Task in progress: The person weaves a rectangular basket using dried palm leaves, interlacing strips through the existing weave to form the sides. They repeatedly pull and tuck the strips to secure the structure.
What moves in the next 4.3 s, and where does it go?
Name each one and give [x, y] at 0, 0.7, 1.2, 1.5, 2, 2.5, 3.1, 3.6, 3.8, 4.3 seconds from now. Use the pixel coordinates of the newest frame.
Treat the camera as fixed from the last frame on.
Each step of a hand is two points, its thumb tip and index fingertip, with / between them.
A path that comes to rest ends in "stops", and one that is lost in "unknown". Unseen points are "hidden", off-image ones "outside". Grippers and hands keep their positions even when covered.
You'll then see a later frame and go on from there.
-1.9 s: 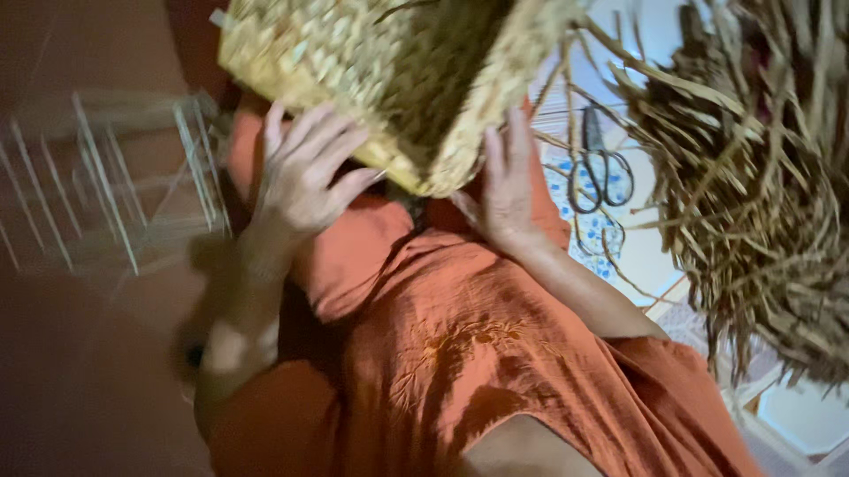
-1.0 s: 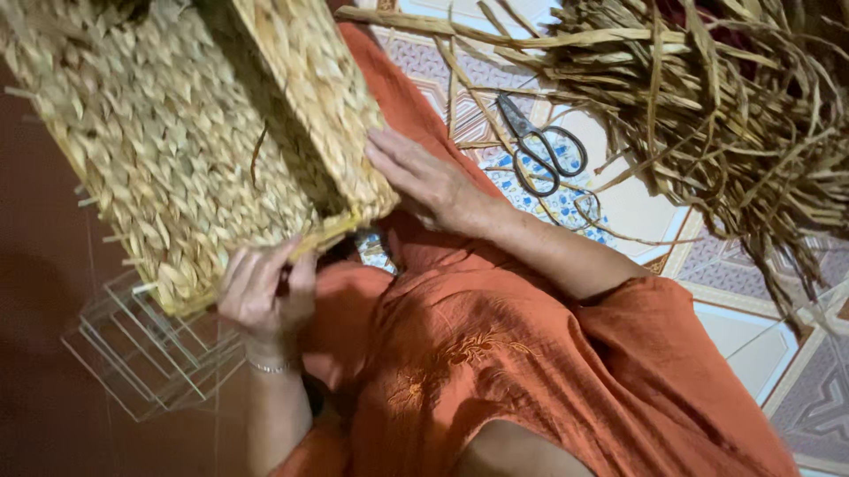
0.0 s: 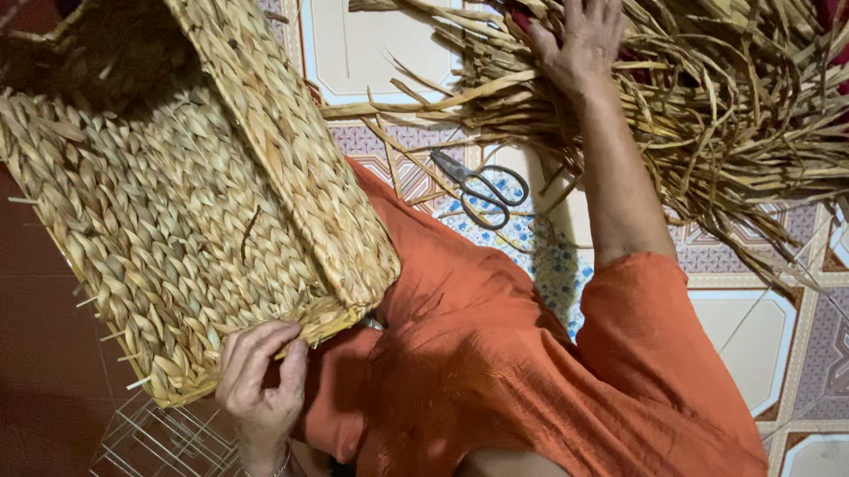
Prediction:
rectangular woven basket: [192, 192] [200, 158] [177, 155] [155, 166] [152, 273] stops
long dried leaf strip: hidden hidden hidden outside [458, 18] [304, 298] [337, 298] [378, 285] [383, 268] [379, 271]
left hand: [297, 337]/[291, 326] [300, 316]/[295, 304] [291, 315]/[285, 303] [287, 321]/[282, 311] [223, 339]/[227, 321] [208, 299]/[191, 252] [256, 307]/[212, 263] [323, 308]/[329, 283] [343, 296]/[348, 275] [354, 291]/[358, 263]
right hand: [529, 22]/outside [522, 27]/[524, 10] outside outside [445, 26]/[436, 26] [314, 292]/[301, 286] [415, 302]/[395, 287] [625, 165]/[644, 156] [526, 79]/[522, 73] [505, 50]/[503, 47]

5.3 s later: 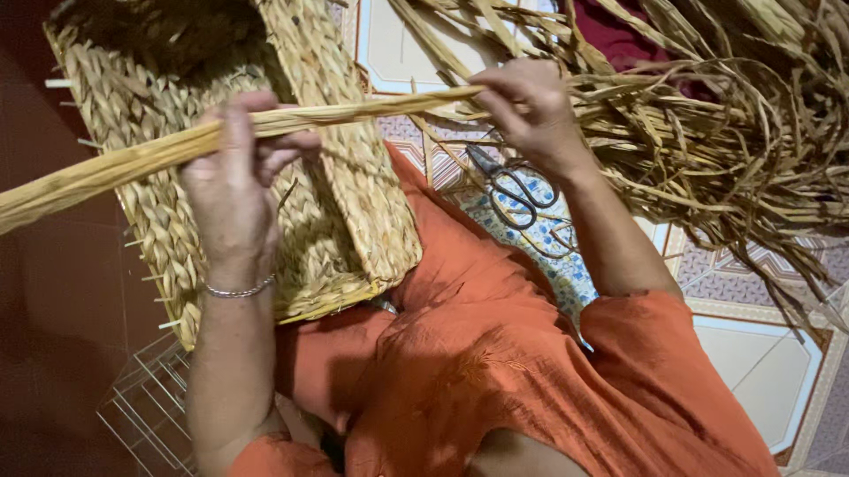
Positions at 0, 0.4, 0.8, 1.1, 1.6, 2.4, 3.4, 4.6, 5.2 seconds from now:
black metal scissors: [509, 184] [509, 184] [509, 184] [503, 189] [504, 186] [497, 82] [500, 181] [428, 248] [428, 248]
long dried leaf strip: [252, 127] [238, 145] [247, 166] [245, 163] [242, 162] [232, 157] [197, 185] [293, 151] [318, 161]
left hand: [236, 104]/[268, 103] [130, 155]/[161, 155] [132, 186]/[159, 176] [131, 200]/[134, 178] [132, 197]/[129, 179] [123, 186]/[122, 168] [185, 179]/[174, 168] [301, 164]/[301, 157] [318, 173]/[316, 176]
right hand: [480, 91]/[476, 84] [527, 61]/[531, 73] [540, 108]/[538, 115] [515, 222]/[519, 199] [525, 211]/[523, 186] [519, 71]/[472, 81] [504, 193]/[500, 166] [294, 155]/[298, 156] [330, 157]/[331, 161]

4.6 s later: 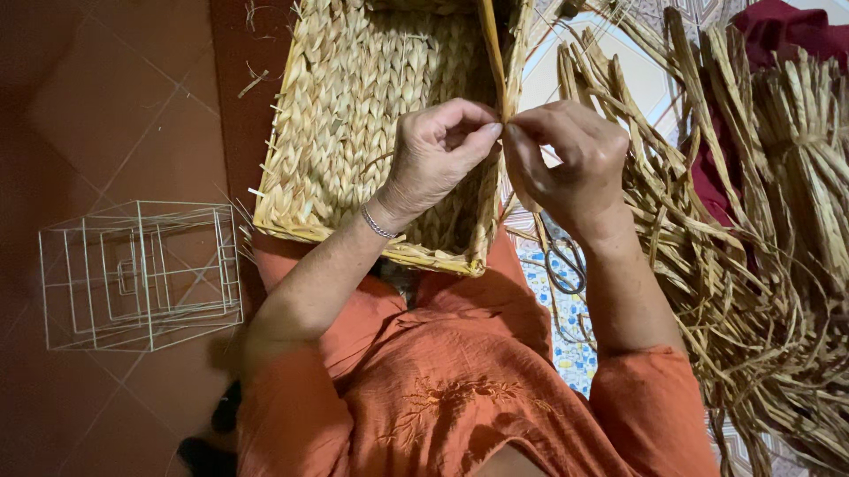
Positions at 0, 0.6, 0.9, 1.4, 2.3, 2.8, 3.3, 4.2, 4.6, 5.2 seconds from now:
long dried leaf strip: [505, 117] [503, 138] [504, 137] [505, 140] [539, 107] [646, 135] [692, 169] [703, 268] [637, 256] [587, 295]
thin split leaf strip: hidden hidden hidden hidden hidden [347, 66] [296, 63] [363, 214] stops
left hand: [494, 130]/[496, 126] [494, 147]/[492, 148] [491, 142]/[492, 136] [497, 145]/[499, 142] [448, 107]/[454, 107] [244, 40]/[257, 50] [88, 6]/[107, 9] [578, 234]/[581, 242] [453, 238]/[444, 238] [466, 327]/[465, 313]
right hand: [512, 120]/[518, 122] [515, 140]/[513, 144] [525, 140]/[521, 144] [518, 145]/[523, 143] [609, 112]/[601, 118] [781, 155]/[771, 152] [812, 215]/[801, 209] outside [747, 274]/[740, 267] [480, 324]/[484, 303]

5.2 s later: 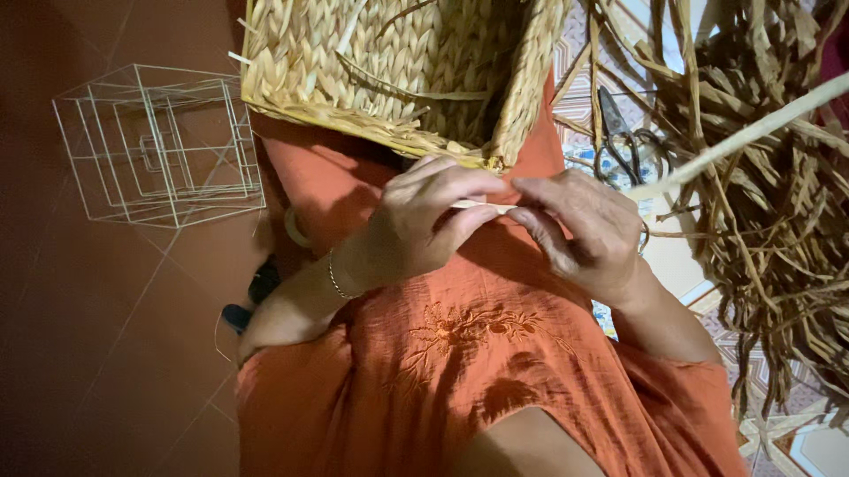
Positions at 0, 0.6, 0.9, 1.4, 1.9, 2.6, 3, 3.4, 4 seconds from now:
rectangular woven basket: [405, 53] [409, 56] [410, 33] [410, 9] [409, 4] outside outside outside outside
long dried leaf strip: [690, 170] [695, 146] [683, 125] [661, 85] [662, 79] [649, 68] [630, 75] [621, 69] [615, 65]
left hand: [491, 210]/[491, 188] [500, 167]/[480, 143] [459, 147]/[436, 125] [456, 101]/[437, 79] [458, 102]/[448, 85] [455, 101]/[448, 83] [443, 75]/[448, 69] [438, 62]/[446, 48] [440, 52]/[446, 42]
right hand: [510, 208]/[520, 178] [554, 161]/[551, 155] [506, 119]/[513, 115] [495, 73]/[499, 67] [479, 74]/[488, 77] [477, 50]/[489, 67] [470, 52]/[485, 65] [468, 52]/[481, 57] [466, 51]/[479, 59]

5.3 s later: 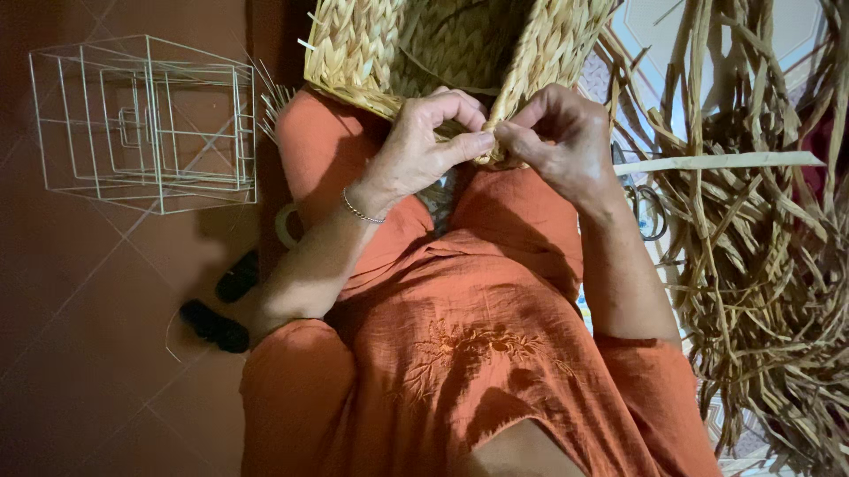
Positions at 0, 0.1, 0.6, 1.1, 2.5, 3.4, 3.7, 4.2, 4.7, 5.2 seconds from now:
long dried leaf strip: [650, 166] [651, 156] [651, 158] [635, 186] [632, 189] [465, 254] [452, 221] [241, 112] [186, 78] [186, 107]
left hand: [488, 140]/[482, 136] [492, 143]/[484, 137] [484, 119]/[494, 108] [445, 125]/[453, 124] [486, 139]/[478, 146] [484, 155]/[485, 141] [466, 161]/[475, 146] [167, 105]/[175, 90] [89, 49]/[27, 27] [99, 67]/[88, 47]
right hand: [506, 123]/[519, 130] [513, 119]/[521, 129] [505, 123]/[517, 126] [493, 159]/[513, 154] [549, 192]/[576, 205] [486, 237]/[477, 231] [505, 154]/[518, 148] [512, 148]/[522, 144] [520, 148]/[521, 141] [503, 151]/[520, 141]

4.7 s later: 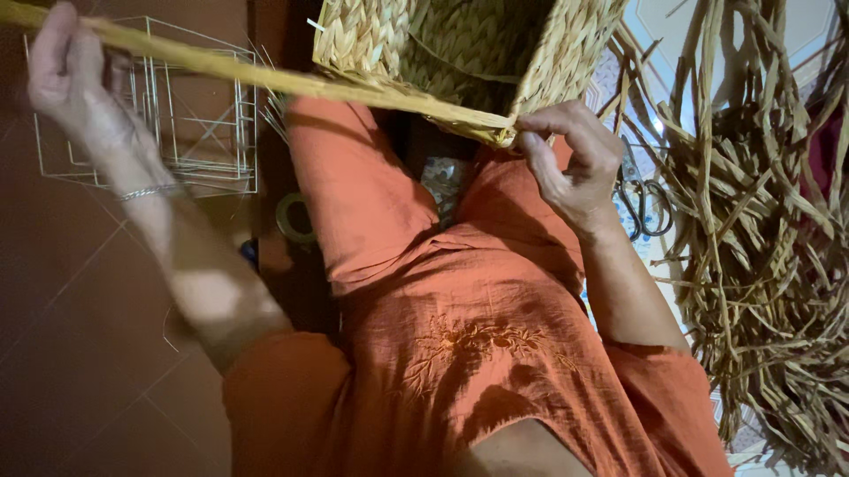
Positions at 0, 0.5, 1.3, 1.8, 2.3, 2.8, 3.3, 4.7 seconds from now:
long dried leaf strip: [186, 56] [185, 86] [404, 242] [418, 236] [446, 215] [458, 212] [499, 162] [495, 161]
left hand: [85, 21]/outside [96, 40]/[85, 19] [484, 125]/[479, 113] [496, 116]/[493, 98] [497, 125]/[494, 108] [494, 124]/[497, 105] [497, 120]/[499, 104] [489, 127]/[490, 113]
right hand: [528, 132]/[529, 125] [510, 135]/[528, 125] [516, 129]/[528, 126] [518, 128]/[532, 122] [518, 131]/[542, 126] [513, 133]/[536, 127] [509, 137]/[530, 133] [495, 163]/[518, 131]

